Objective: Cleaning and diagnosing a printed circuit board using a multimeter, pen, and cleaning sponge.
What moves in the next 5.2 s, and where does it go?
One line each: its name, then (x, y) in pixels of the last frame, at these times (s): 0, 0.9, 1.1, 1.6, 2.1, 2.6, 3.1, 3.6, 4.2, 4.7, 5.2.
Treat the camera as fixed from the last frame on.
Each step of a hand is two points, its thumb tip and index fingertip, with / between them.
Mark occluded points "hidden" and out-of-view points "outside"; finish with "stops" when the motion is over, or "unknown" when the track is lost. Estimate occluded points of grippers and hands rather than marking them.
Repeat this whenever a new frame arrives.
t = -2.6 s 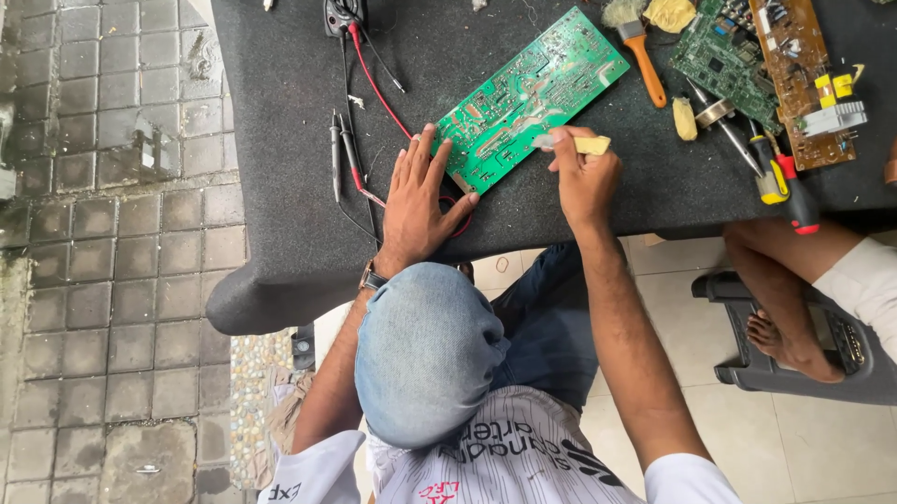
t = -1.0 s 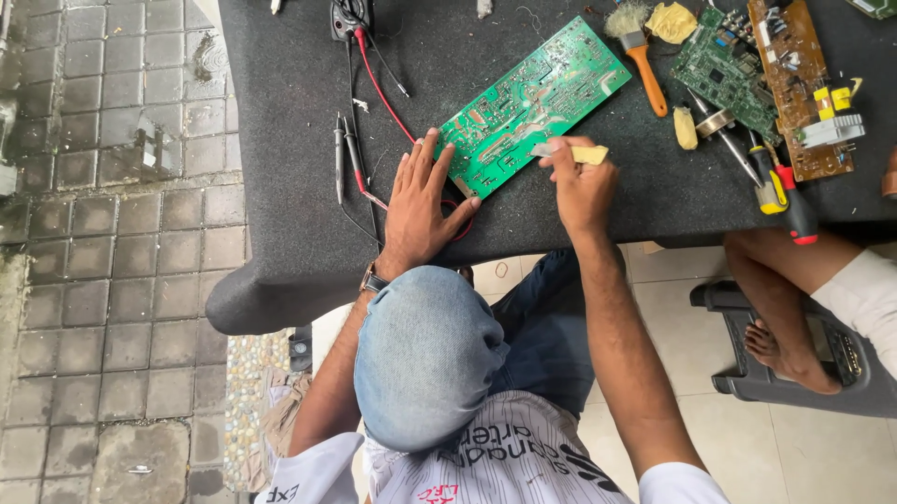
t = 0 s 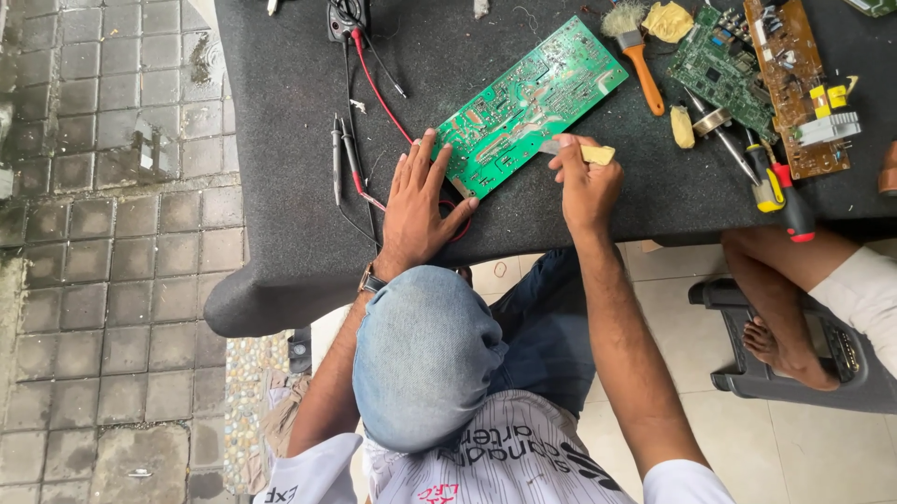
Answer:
right hand: (568, 140)/(556, 141) (555, 145)/(545, 147) (550, 145)/(542, 147) (549, 145)/(542, 145) (565, 136)/(557, 137) (548, 145)/(543, 147) (550, 145)/(543, 147) (566, 141)/(555, 141) (551, 143)/(544, 142) stops

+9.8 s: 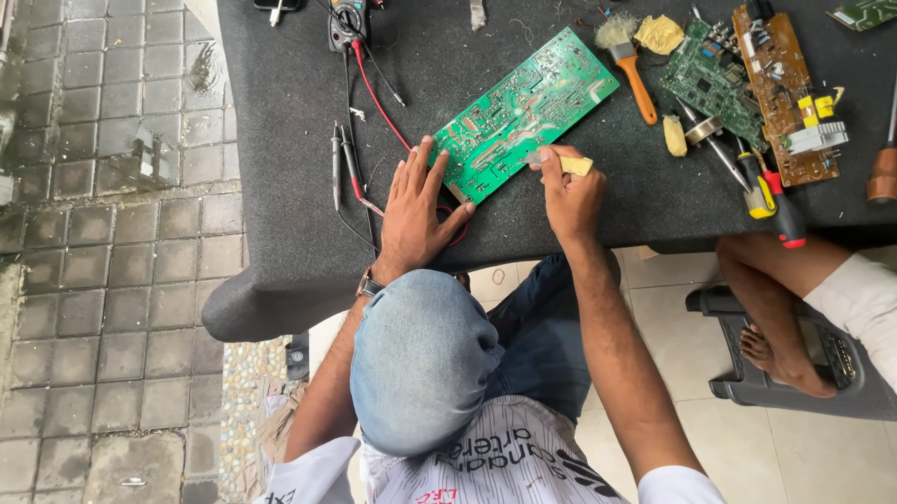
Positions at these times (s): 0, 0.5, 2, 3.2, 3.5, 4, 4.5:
metal scraper blade with yellow taped handle: (561, 162) (559, 162) (570, 159) stops
left hand: (475, 208)/(448, 153) (475, 208)/(449, 154) (474, 208)/(447, 154) (520, 189)/(520, 152) (515, 193)/(518, 168) (521, 151)/(511, 148) (518, 170)/(520, 162)
right hand: (546, 151)/(538, 154) (547, 151)/(538, 155) (558, 145)/(549, 146) stops

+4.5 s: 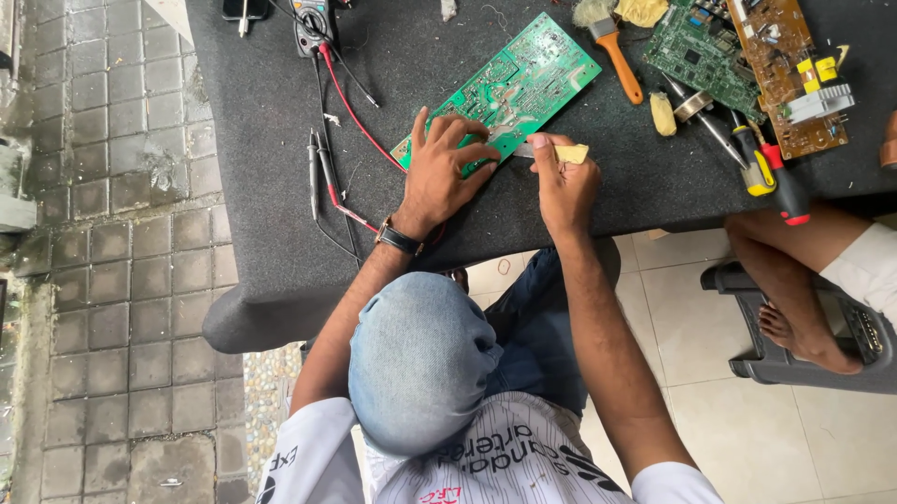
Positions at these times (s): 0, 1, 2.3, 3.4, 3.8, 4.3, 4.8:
left hand: (495, 166)/(496, 157) (495, 174)/(494, 160) (477, 198)/(460, 139) stops
right hand: (540, 138)/(530, 140) (539, 139)/(532, 140) (520, 147)/(516, 147) stops

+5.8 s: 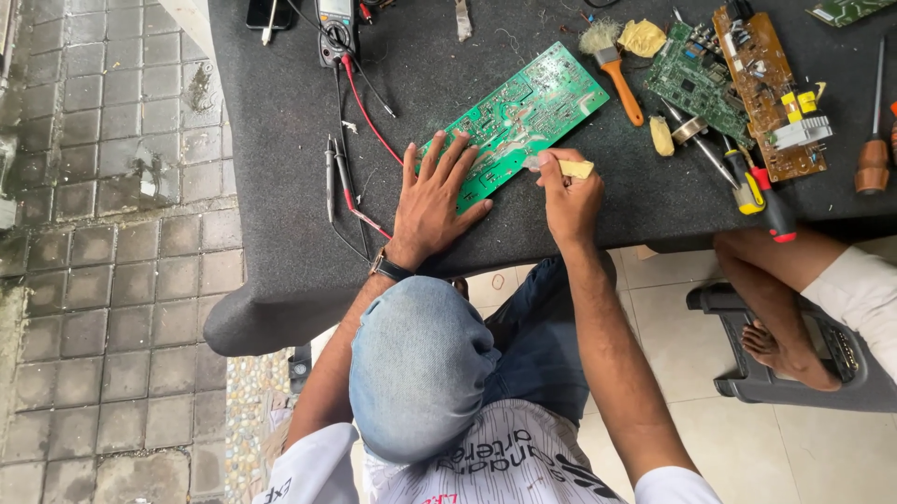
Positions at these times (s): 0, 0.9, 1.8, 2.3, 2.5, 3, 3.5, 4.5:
right hand: (547, 156)/(542, 156) (532, 159)/(530, 161) (531, 162)/(530, 163) (546, 156)/(540, 155) (546, 155)/(541, 156) (531, 161)/(527, 165) stops

